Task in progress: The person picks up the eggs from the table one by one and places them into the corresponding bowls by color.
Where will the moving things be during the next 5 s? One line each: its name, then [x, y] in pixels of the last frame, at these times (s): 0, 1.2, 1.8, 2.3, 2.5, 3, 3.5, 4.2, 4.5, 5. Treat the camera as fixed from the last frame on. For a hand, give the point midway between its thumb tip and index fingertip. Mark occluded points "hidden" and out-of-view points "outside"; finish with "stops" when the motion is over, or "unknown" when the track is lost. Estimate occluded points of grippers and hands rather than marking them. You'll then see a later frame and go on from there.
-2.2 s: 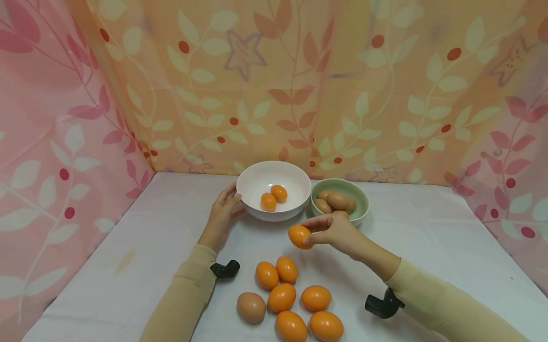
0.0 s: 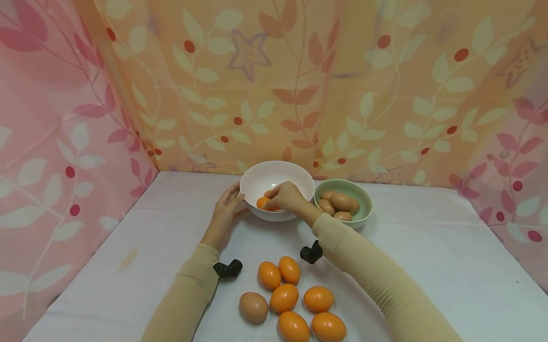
orange egg: [289, 270] [289, 270] [289, 270] [289, 270] [289, 270] [289, 270] [290, 270] [291, 268] [292, 251] [292, 219]
right hand: [263, 204] [271, 197] [294, 231] [295, 249] [294, 254] [291, 263] [287, 266] [288, 265] [290, 248] [290, 216]

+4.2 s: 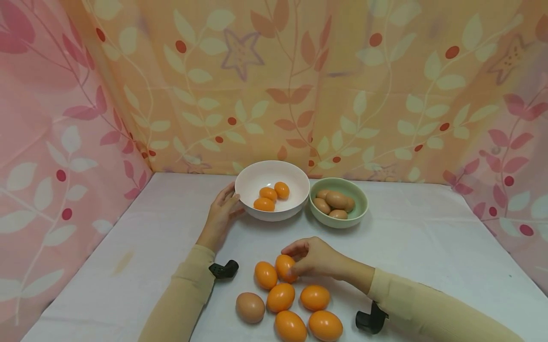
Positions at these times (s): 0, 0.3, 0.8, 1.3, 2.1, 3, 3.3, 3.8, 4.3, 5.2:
orange egg: [287, 268] [288, 250] [287, 219] [286, 200] [281, 192] [276, 199] [276, 199] [273, 203] [279, 202] [279, 202]
right hand: [284, 265] [286, 247] [285, 215] [283, 197] [278, 190] [273, 195] [273, 196] [272, 201] [273, 195] [267, 239]

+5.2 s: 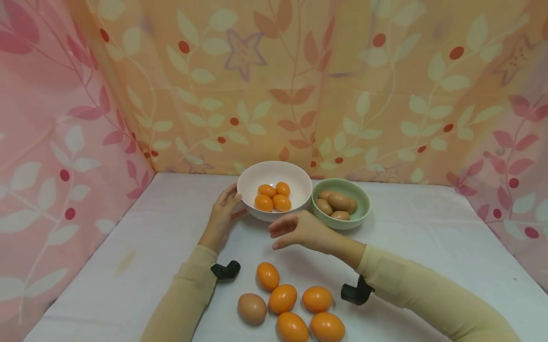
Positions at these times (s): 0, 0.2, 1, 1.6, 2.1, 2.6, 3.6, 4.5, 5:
orange egg: [268, 276] [268, 276] [268, 276] [266, 277] [265, 275] [262, 243] [260, 187] [253, 188] [253, 195]
right hand: [269, 240] [268, 247] [264, 267] [261, 275] [260, 274] [257, 242] [256, 184] [249, 184] [249, 192]

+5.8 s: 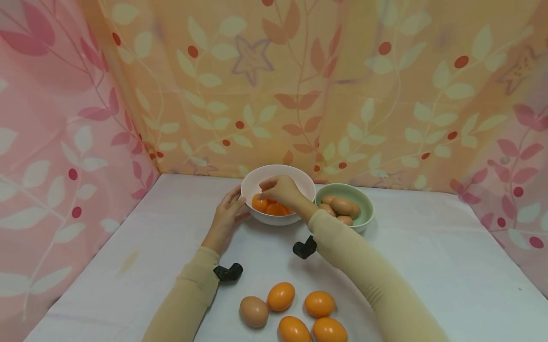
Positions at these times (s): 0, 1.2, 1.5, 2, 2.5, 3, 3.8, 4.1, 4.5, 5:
orange egg: [281, 296] [281, 296] [281, 296] [281, 296] [281, 296] [281, 296] [283, 269] [281, 237] [278, 211] [276, 194]
right hand: [256, 193] [279, 253] [280, 267] [283, 283] [283, 291] [282, 294] [283, 265] [283, 235] [280, 209] [277, 191]

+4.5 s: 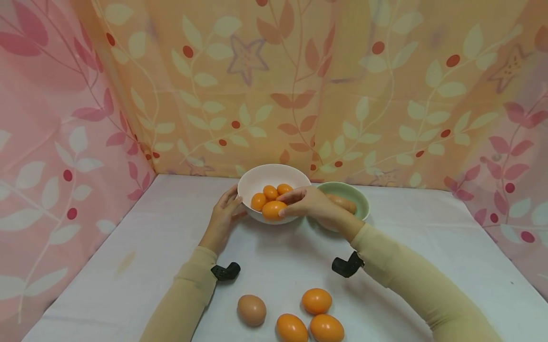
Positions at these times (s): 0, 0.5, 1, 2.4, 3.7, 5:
orange egg: [274, 210] [272, 193] stops
right hand: [277, 208] [273, 190] [271, 189] [273, 189] [309, 241] [321, 281]

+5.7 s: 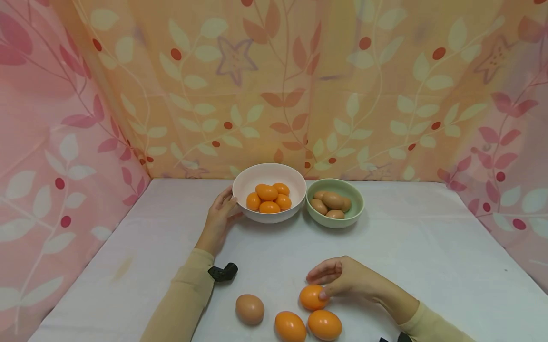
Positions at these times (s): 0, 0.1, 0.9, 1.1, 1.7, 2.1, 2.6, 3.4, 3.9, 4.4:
orange egg: [313, 297] [313, 297] [313, 297] [313, 297] [305, 256] [292, 221] [278, 199] [271, 204] stops
right hand: [313, 289] [313, 291] [312, 294] [312, 293] [305, 252] [292, 216] [279, 196] [270, 200] [270, 202] [271, 205]

